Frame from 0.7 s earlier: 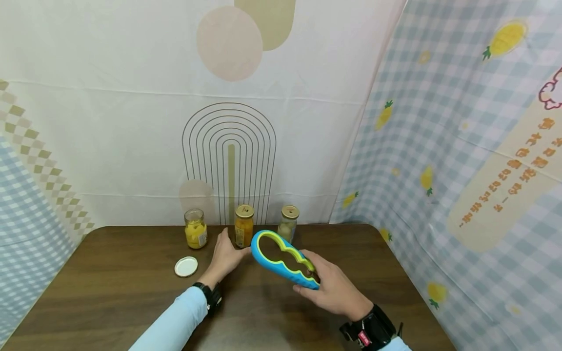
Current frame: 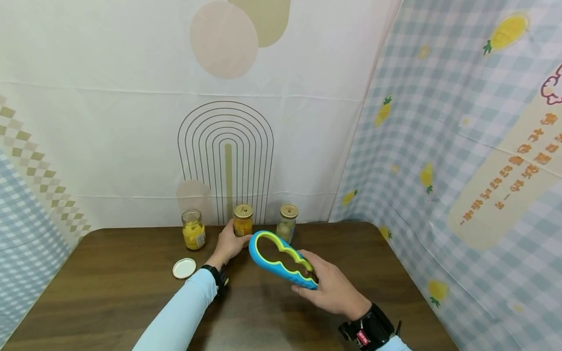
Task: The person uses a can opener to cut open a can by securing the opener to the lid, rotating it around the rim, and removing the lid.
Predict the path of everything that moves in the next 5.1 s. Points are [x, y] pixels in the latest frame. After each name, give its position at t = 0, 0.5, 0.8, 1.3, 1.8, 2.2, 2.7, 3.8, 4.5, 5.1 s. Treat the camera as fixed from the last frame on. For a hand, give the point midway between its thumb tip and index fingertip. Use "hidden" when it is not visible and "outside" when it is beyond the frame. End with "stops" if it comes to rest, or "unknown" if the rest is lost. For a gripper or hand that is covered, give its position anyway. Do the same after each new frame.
glass jar of orange fruit: [243, 227] [243, 227] [243, 227] [242, 229] [242, 230] [241, 232] [242, 242] [239, 297] [241, 297] [239, 287]
gold metal jar lid: [243, 211] [243, 211] [243, 211] [242, 214] [242, 216] [241, 218] [243, 224] [239, 278] [242, 277] [240, 266]
left hand: [247, 227] [248, 228] [248, 228] [247, 230] [247, 232] [245, 232] [248, 242] [250, 292] [252, 290] [252, 283]

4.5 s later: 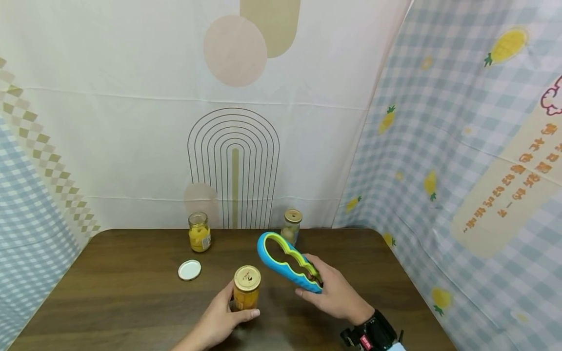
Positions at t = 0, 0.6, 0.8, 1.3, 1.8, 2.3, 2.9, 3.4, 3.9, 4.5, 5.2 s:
blue and green jar opener: [289, 261] [281, 256] [275, 255] [264, 254] [262, 254] [261, 254] [261, 255] [260, 259] [259, 259] [265, 253] [285, 253]
glass jar of orange fruit: [246, 297] [244, 288] [248, 284] [258, 278] [257, 278] [256, 279] [258, 279] [261, 282] [259, 282] [257, 279] [236, 280]
gold metal jar lid: [247, 278] [246, 267] [250, 265] [266, 256] [267, 256] [266, 257] [266, 258] [267, 259] [266, 259] [271, 254] [291, 255]
left hand: [255, 292] [256, 285] [259, 282] [270, 275] [269, 276] [268, 275] [268, 275] [270, 277] [269, 275] [266, 277] [247, 281]
right hand: [298, 272] [290, 266] [285, 265] [279, 262] [279, 261] [279, 261] [282, 259] [284, 257] [282, 257] [287, 252] [306, 255]

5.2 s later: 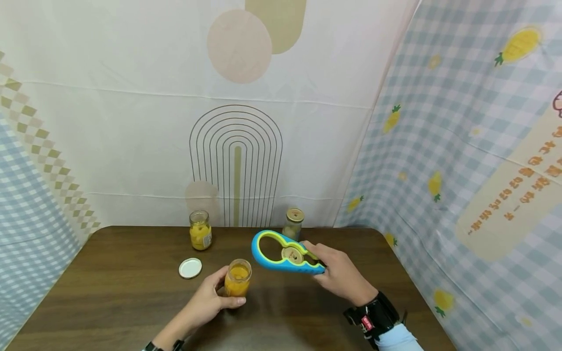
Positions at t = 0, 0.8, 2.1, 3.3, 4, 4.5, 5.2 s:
glass jar of orange fruit: [237, 280] [234, 278] [242, 265] [244, 229] stops
left hand: [248, 281] [246, 279] [249, 264] [250, 229] stops
right hand: [308, 255] [308, 260] [310, 263] [304, 266] stops

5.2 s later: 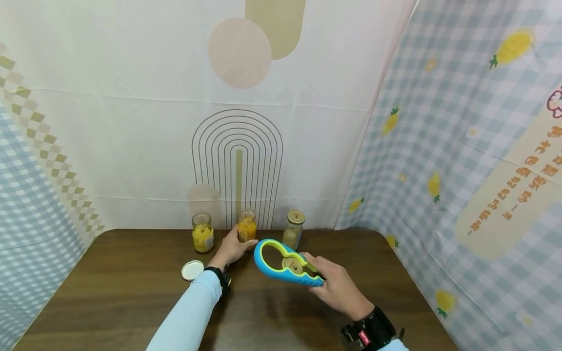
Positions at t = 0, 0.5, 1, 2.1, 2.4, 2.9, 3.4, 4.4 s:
blue and green jar opener: [288, 263] [289, 264] [293, 261] [290, 268] [289, 268] [282, 275] stops
gold metal jar lid: [292, 265] [294, 266] [298, 263] [296, 270] [294, 270] [287, 278] stops
left hand: [251, 231] [250, 234] [255, 260] [268, 306] [276, 303] [289, 274] [285, 271] [287, 278]
right hand: [304, 266] [306, 267] [308, 265] [306, 269] [305, 270] [298, 276] stops

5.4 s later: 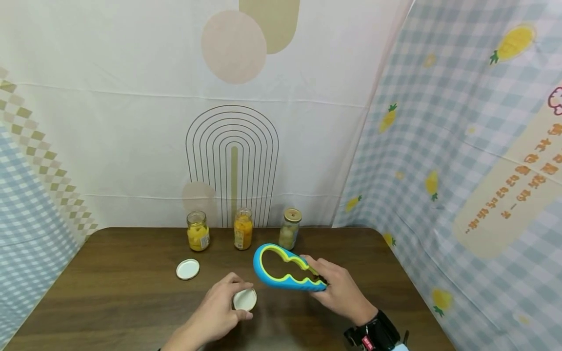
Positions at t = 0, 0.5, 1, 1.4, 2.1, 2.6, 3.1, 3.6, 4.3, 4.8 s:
gold metal jar lid: [245, 299] [240, 300] [238, 300] [240, 297] [241, 280] [242, 274] stops
left hand: [257, 301] [252, 303] [247, 301] [246, 299] [247, 284] [249, 276] [250, 275] [249, 274] [247, 270] [238, 275]

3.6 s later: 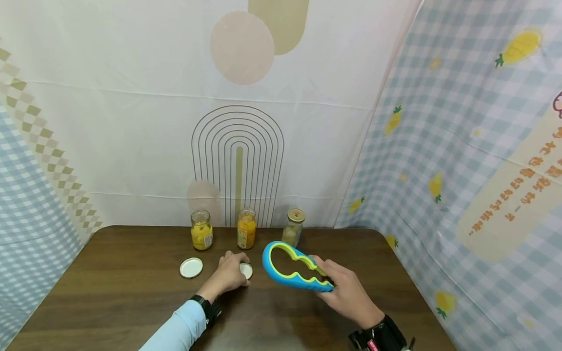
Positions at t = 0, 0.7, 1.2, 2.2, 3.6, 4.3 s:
blue and green jar opener: [297, 267] [297, 267] [302, 266] [311, 264] [316, 264] [318, 268]
left hand: [252, 274] [250, 270] [241, 274] [252, 296] [287, 241] [294, 236]
right hand: [312, 270] [313, 270] [318, 270] [322, 270] [329, 269] [332, 274]

